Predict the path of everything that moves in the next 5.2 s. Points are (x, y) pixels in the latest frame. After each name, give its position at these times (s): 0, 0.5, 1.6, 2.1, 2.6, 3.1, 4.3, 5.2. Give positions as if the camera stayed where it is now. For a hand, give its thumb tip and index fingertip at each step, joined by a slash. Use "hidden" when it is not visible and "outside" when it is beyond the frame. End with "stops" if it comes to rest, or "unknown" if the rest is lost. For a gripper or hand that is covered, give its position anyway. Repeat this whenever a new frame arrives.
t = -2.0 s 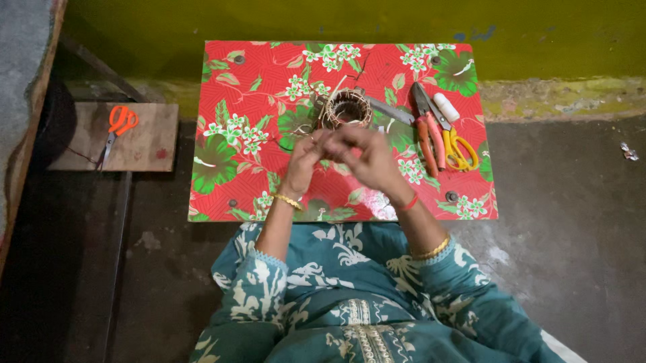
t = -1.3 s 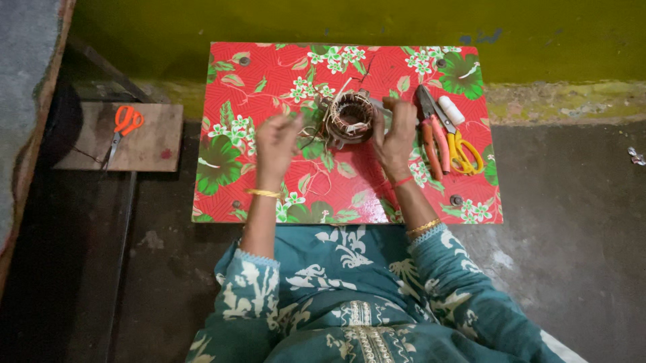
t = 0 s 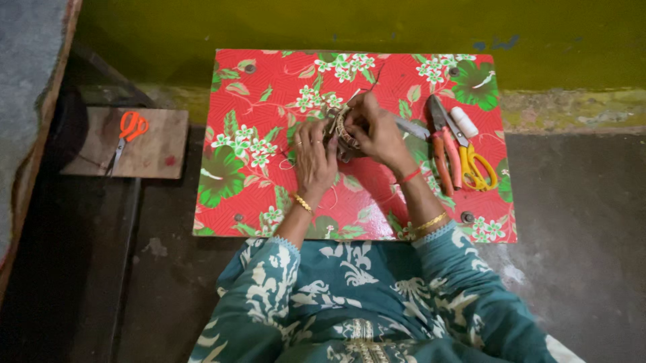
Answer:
motor stator with copper windings: (350, 133) (351, 133) (352, 134) (352, 129) (353, 128) (354, 127) (359, 126) (361, 126)
length of white binding thread: (339, 129) (340, 128) (342, 128) (343, 126) (344, 124) (345, 119) (352, 121) (363, 121)
left hand: (335, 134)/(324, 119) (339, 137)/(336, 110) stops
right hand: (350, 125)/(355, 103) (352, 128)/(353, 114) (351, 125)/(356, 107) (361, 112)/(365, 107) (355, 115)/(361, 103) (352, 123)/(354, 94) (360, 114)/(374, 99) (385, 101)/(398, 79)

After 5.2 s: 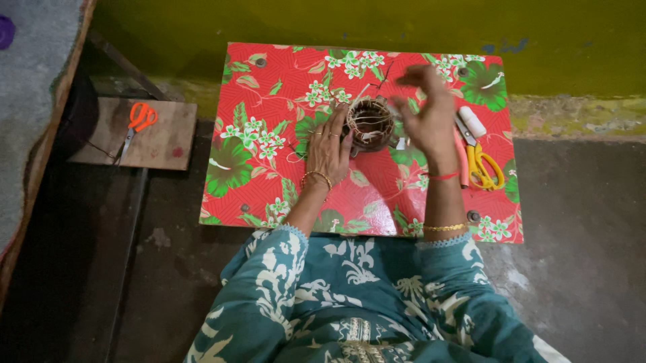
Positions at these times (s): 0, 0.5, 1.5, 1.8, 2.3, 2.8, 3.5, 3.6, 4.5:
length of white binding thread: (371, 119) (365, 110) (372, 107) (367, 113) (366, 107) (356, 123) (397, 117) (372, 117) (404, 123)
right hand: (394, 99)/(408, 77) (379, 107)/(386, 96) (402, 93)/(407, 86) (392, 107)/(400, 84) (379, 104)/(388, 90) (366, 118)/(372, 88) (407, 88)/(418, 73) (382, 105)/(387, 83) (435, 84)/(449, 78)

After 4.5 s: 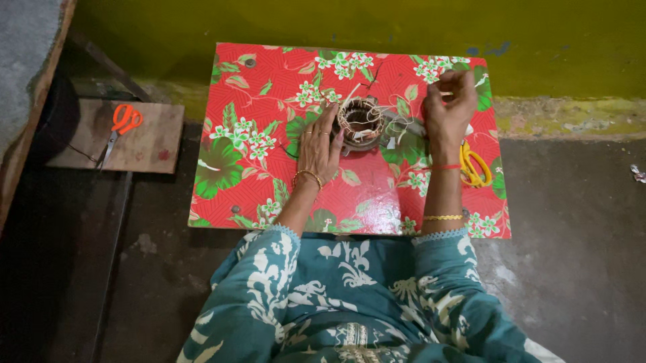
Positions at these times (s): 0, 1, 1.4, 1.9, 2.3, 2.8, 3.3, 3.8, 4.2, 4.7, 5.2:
length of white binding thread: (398, 124) (407, 125) (407, 125) (407, 125) (407, 125) (407, 125) (407, 125) (353, 117) stops
left hand: (340, 131)/(333, 104) (340, 132)/(335, 125) (336, 131)/(332, 124) (339, 127)/(335, 123) (340, 125)/(335, 124) (339, 123)/(333, 124) stops
right hand: (427, 86)/(441, 80) (365, 88)/(360, 83) (368, 91)/(362, 78) (365, 114)/(370, 95) (360, 116)/(365, 99) (359, 116)/(365, 100) (361, 115)/(369, 95) (355, 128)/(356, 120) (351, 117)/(356, 113) (356, 121)/(356, 116) (355, 113)/(359, 110)

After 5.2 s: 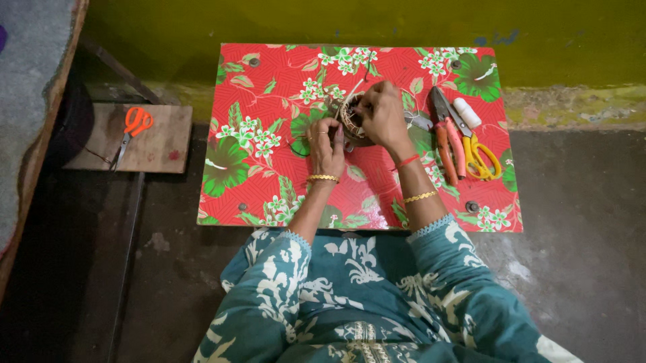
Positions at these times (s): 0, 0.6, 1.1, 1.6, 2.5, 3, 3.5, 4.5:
length of white binding thread: (357, 109) (364, 105) (376, 110) (376, 110) (373, 112) (374, 112) (373, 111) (366, 113)
left hand: (340, 128)/(335, 123) (343, 128)/(336, 122) (345, 124)/(339, 123) (343, 123)/(338, 124) (343, 123)/(337, 126) (329, 113)/(324, 119) (345, 123)/(337, 127) (342, 121)/(325, 114)
right hand: (360, 109)/(364, 106) (363, 101)/(367, 94) (399, 113)/(394, 108) (398, 113)/(392, 112) stops

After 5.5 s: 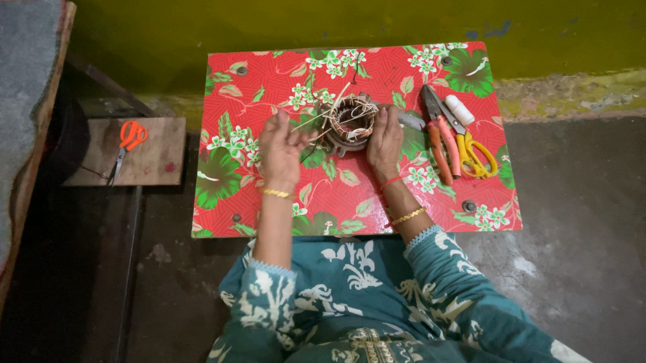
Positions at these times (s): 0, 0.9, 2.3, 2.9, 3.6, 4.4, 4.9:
length of white binding thread: (315, 120) (327, 126) (292, 140) (323, 126) (317, 139) (316, 146) (303, 152)
left hand: (281, 115)/(287, 121) (326, 132)/(323, 132) (252, 146)/(241, 149) (323, 135)/(320, 127) (301, 155)/(298, 155) (310, 152)/(313, 166) (291, 131)/(296, 136)
right hand: (384, 111)/(381, 118) (385, 109)/(379, 114) (386, 110)/(386, 107) (384, 108)/(382, 110) (348, 142)/(356, 126) (323, 165)/(322, 162) (313, 177)/(311, 167)

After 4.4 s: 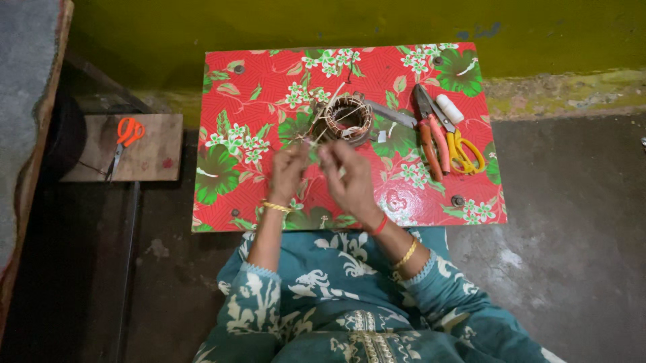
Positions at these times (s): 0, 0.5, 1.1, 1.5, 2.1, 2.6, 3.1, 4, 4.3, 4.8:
length of white binding thread: (312, 139) (299, 145) (283, 148) (293, 143) (316, 115) (305, 118) (316, 134) (323, 131) (316, 130) (327, 128)
left hand: (306, 145)/(309, 159) (287, 124)/(292, 129) (255, 126)/(254, 147) (262, 109)/(262, 106) (297, 90)/(292, 78) (281, 101)/(283, 91) (295, 119)/(305, 111) (326, 133)/(322, 138) (315, 125)/(309, 124) (314, 110)/(308, 116)
right hand: (320, 157)/(318, 155) (310, 170)/(307, 160) (352, 124)/(358, 114) (362, 128)/(382, 104) (324, 152)/(370, 103) (334, 146)/(371, 100) (362, 133)/(391, 98) (366, 136)/(382, 103) (367, 136)/(383, 103) (345, 129)/(347, 120)

